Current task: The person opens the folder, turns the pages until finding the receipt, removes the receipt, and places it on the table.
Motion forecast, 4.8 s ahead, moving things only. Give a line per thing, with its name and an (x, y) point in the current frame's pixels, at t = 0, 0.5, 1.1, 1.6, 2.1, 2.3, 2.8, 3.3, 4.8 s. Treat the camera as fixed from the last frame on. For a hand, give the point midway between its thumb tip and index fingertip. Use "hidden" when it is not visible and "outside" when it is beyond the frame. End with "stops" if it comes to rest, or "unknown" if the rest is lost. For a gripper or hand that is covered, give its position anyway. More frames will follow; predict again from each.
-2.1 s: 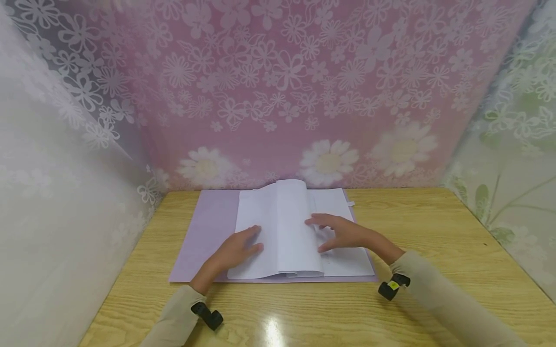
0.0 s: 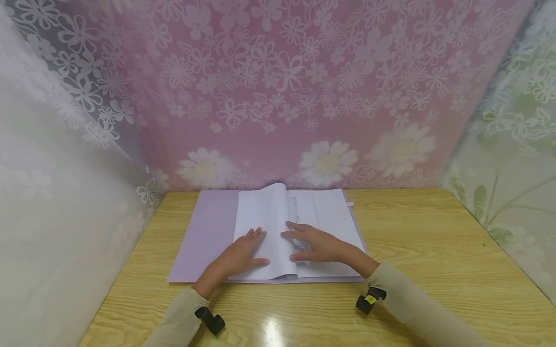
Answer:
right hand: (292, 246) (292, 240) (321, 196) (338, 190) (338, 195) (338, 196) (336, 196) (337, 194) (341, 189)

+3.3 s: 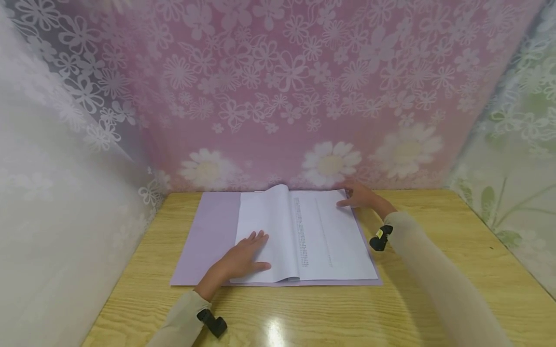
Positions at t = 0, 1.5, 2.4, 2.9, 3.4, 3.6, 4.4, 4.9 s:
white paper page: (327, 234) (327, 234) (327, 231) (322, 230) (315, 227) (311, 227) (293, 231) (284, 231)
right hand: (340, 196) (344, 190) (347, 194) (346, 217) (331, 225) (327, 230) (319, 240) (313, 241)

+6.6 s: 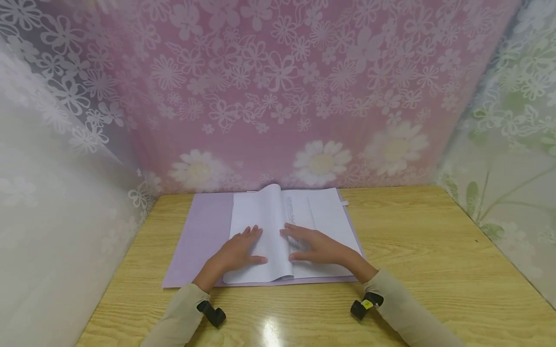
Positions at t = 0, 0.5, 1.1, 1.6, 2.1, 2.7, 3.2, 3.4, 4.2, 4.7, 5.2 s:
white paper page: (320, 231) (320, 231) (320, 231) (320, 231) (320, 231) (320, 233) (319, 231) (318, 229) (317, 229) (308, 227) (292, 229)
right hand: (291, 243) (312, 201) (334, 192) (333, 193) (334, 192) (334, 193) (334, 186) (335, 184) (340, 217) (326, 231) (314, 238)

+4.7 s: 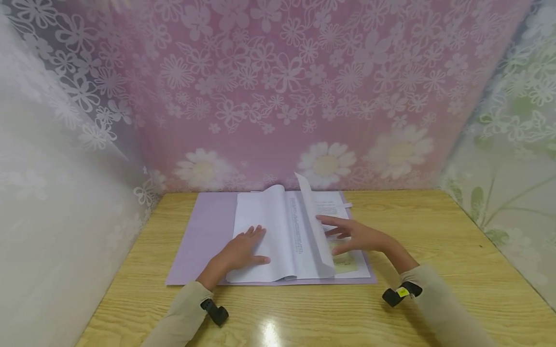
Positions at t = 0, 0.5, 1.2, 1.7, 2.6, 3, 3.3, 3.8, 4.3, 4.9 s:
white paper page: (313, 227) (297, 229) (285, 231) (277, 230) (262, 232) stops
left hand: (274, 244) (273, 244) (269, 231) (272, 236) (276, 240) (274, 244) (274, 245) unknown
right hand: (330, 233) (318, 239) (307, 242) (298, 237) (287, 243) (287, 248) (289, 245) (316, 232) (338, 241) (342, 245)

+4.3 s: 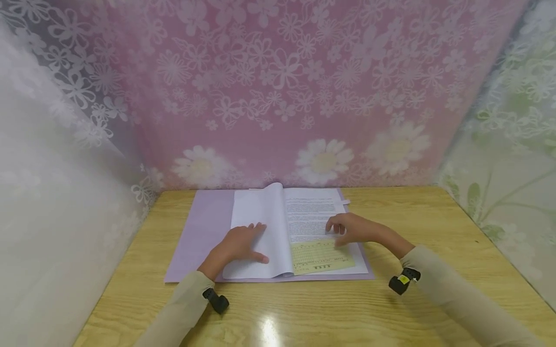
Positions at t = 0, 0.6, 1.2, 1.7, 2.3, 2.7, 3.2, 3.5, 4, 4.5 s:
yellow paper receipt: (321, 256) (321, 256) (318, 257) (320, 257) (320, 256) (322, 246) (337, 212) (358, 200) (385, 199) (389, 206)
right hand: (336, 238) (340, 242) (344, 246) (345, 245) (346, 241) (345, 225) (364, 193) (383, 179) (409, 181) (412, 190)

